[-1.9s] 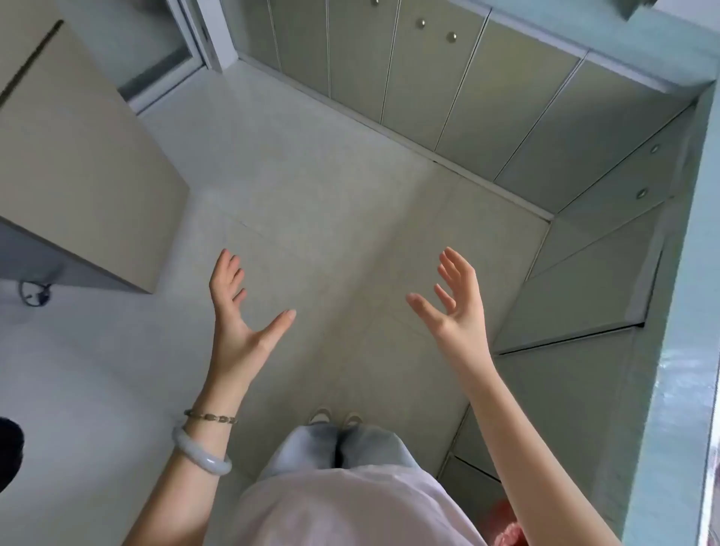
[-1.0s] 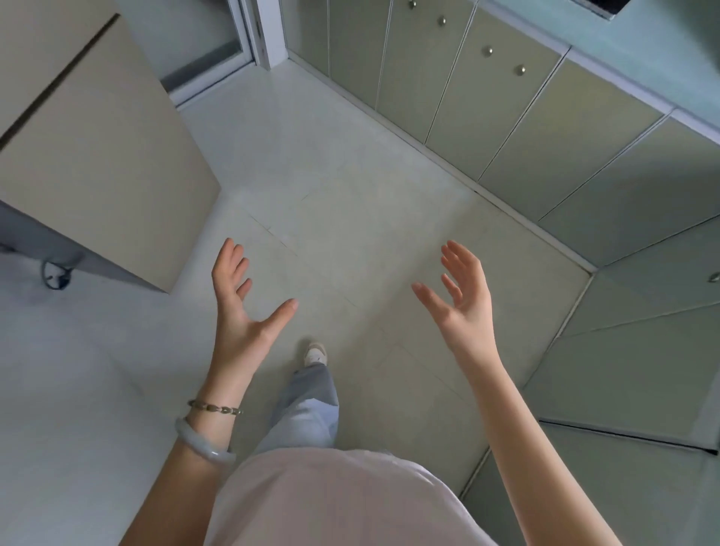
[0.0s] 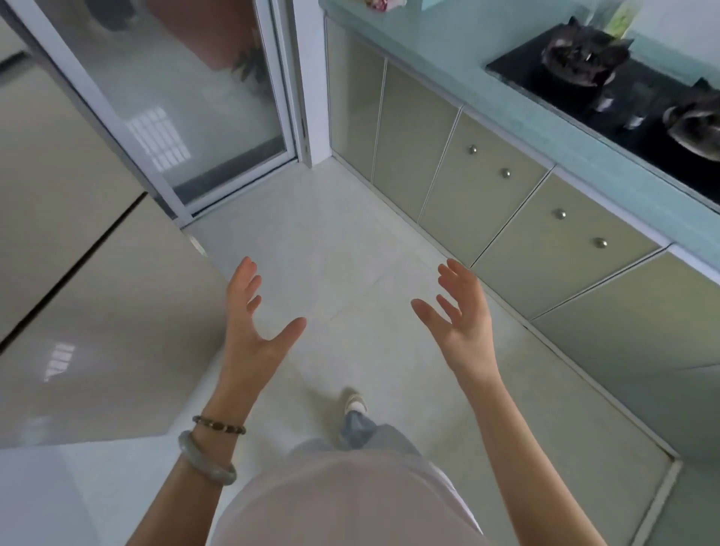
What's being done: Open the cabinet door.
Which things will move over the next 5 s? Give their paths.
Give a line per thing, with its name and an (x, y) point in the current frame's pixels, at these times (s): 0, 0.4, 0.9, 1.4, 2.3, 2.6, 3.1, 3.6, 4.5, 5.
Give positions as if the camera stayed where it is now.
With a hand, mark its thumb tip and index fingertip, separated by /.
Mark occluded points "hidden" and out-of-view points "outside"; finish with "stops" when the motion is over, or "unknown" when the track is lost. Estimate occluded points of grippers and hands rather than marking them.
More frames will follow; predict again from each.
left hand: (303, 322)/(256, 260) (315, 213)/(271, 165) (280, 90)/(253, 46) (285, 39)/(265, 6) outside outside (316, 26)/(325, 9) (336, 101)/(345, 83) (371, 73)/(374, 45) (371, 45)/(374, 42)
right hand: (411, 300)/(442, 262) (395, 193)/(418, 162) (348, 89)/(372, 67) (338, 38)/(357, 17) (350, 17)/(373, 6) (343, 9)/(368, 0) (338, 45)/(363, 41) (350, 107)/(369, 99) (375, 77)/(383, 52) (385, 80)/(382, 48)

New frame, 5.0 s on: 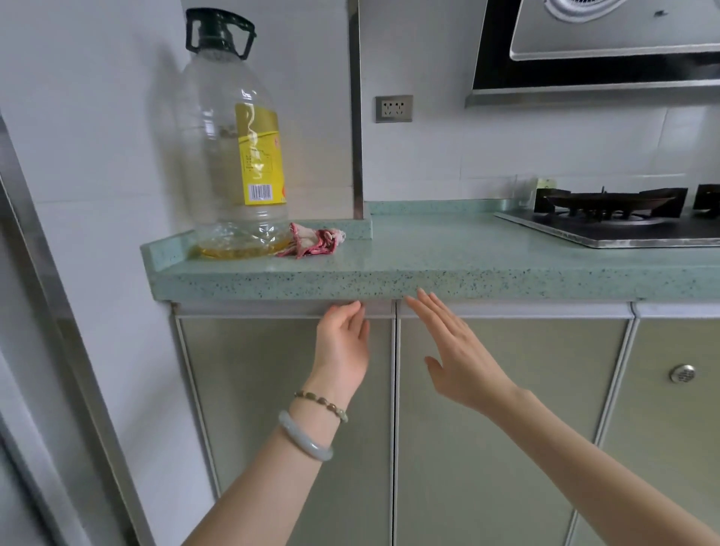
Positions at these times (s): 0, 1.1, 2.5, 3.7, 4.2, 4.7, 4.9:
olive cabinet door, left-hinged: (292, 433) (186, 534) (213, 534) stops
olive cabinet door, right-hinged: (501, 439) (501, 439) (501, 439) (528, 495) (642, 538) (708, 534) (712, 522)
left hand: (359, 307)/(361, 298) (49, 465)/(75, 424) (376, 438)/(325, 395) outside/(494, 523) outside outside outside
right hand: (437, 356)/(410, 295) (184, 430)/(72, 402) (380, 369)/(349, 346) (516, 472)/(500, 460) outside outside outside

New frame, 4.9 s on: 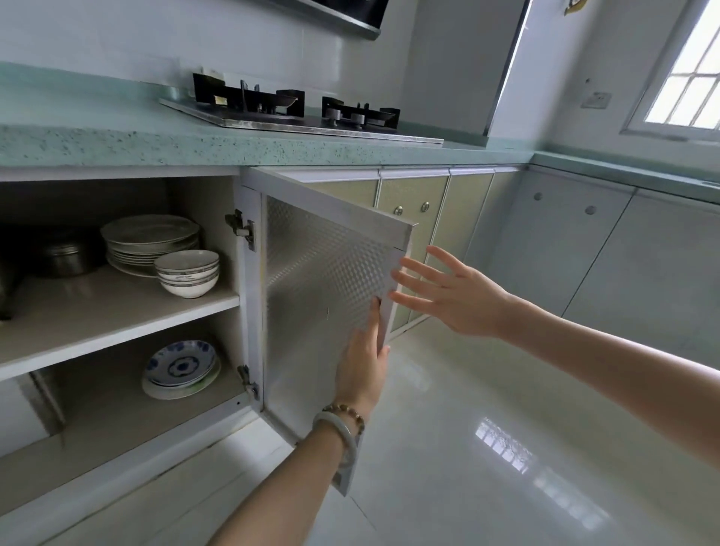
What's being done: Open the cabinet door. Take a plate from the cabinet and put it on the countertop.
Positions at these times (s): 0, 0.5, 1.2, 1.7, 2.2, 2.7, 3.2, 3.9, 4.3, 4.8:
olive cabinet door, right-hinged: (323, 315) (281, 370) stops
blue and white floral plate: (181, 362) (181, 362) (181, 362) (181, 362) (177, 362) (178, 364) (165, 369) (153, 404) (157, 386) (158, 326)
left hand: (388, 341)/(370, 296) (284, 392)/(271, 329) (102, 410)/(86, 414) (139, 382)/(141, 383) (150, 380)/(144, 383) (155, 381)/(159, 377) (139, 383)/(145, 371) (106, 425)/(112, 408) (95, 408)/(103, 393) (103, 349)/(95, 331)
right hand: (434, 295)/(395, 282) (336, 365)/(317, 343) (207, 383)/(211, 370) (200, 378)/(196, 372) (203, 367)/(202, 362) (195, 367)/(199, 359) (194, 374)/(195, 369) (195, 398)/(193, 382) (206, 378)/(201, 358) (209, 334)/(211, 306)

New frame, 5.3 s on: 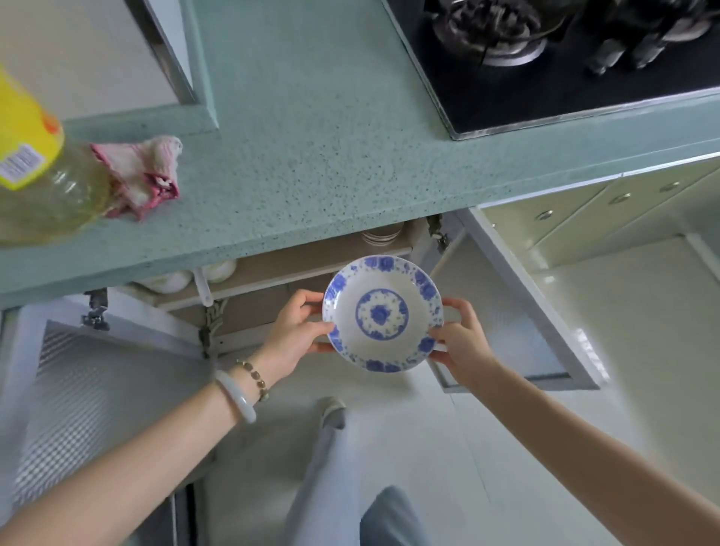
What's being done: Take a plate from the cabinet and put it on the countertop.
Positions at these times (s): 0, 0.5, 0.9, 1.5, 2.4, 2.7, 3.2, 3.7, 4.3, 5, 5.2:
blue and white floral plate: (381, 314) (423, 257) (631, 279) outside outside outside outside outside outside outside outside
left hand: (333, 326)/(328, 304) (344, 272)/(339, 237) (515, 268)/(521, 226) outside outside outside outside outside outside outside outside
right hand: (429, 338)/(432, 304) (490, 307)/(502, 257) (695, 360)/outside outside outside outside outside outside outside outside outside

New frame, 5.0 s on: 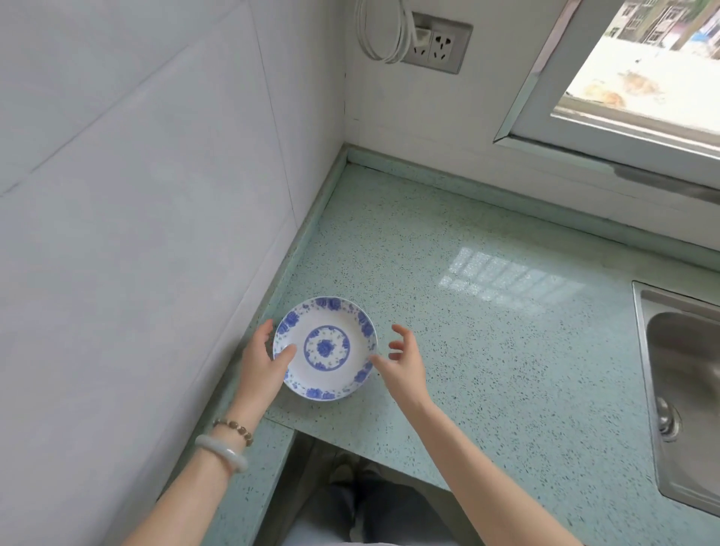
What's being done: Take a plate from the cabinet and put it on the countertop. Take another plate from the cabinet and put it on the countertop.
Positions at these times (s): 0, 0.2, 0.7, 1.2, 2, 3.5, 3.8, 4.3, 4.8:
left hand: (294, 344)/(272, 316) (318, 308)/(290, 260) (561, 354)/(551, 233) outside unknown
right hand: (371, 353)/(391, 323) (385, 325)/(420, 275) (622, 405)/outside unknown

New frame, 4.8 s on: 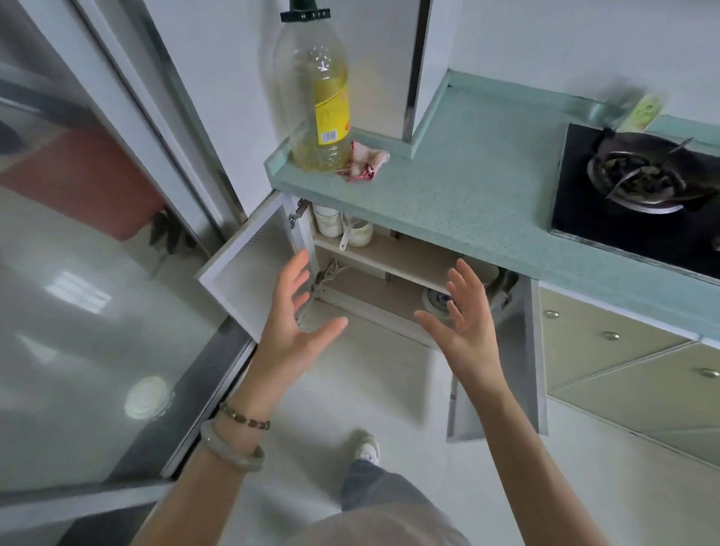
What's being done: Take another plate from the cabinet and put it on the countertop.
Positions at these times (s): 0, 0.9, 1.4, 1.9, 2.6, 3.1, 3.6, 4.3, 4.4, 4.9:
left hand: (344, 319)/(309, 249) (389, 178)/(387, 136) (400, 203)/(401, 165) (396, 278)/(397, 241) (394, 307)/(397, 288) (406, 308)/(408, 295) (419, 296)/(418, 284) (435, 296)/(434, 290) (434, 297)/(433, 289) (431, 299)/(436, 283)
right hand: (415, 314)/(454, 260) (433, 188)/(470, 162) (434, 206)/(473, 184) (422, 284)/(455, 266) (412, 315)/(434, 302) (429, 320)/(441, 312) (437, 316)/(447, 308) (447, 309)/(451, 304) stops

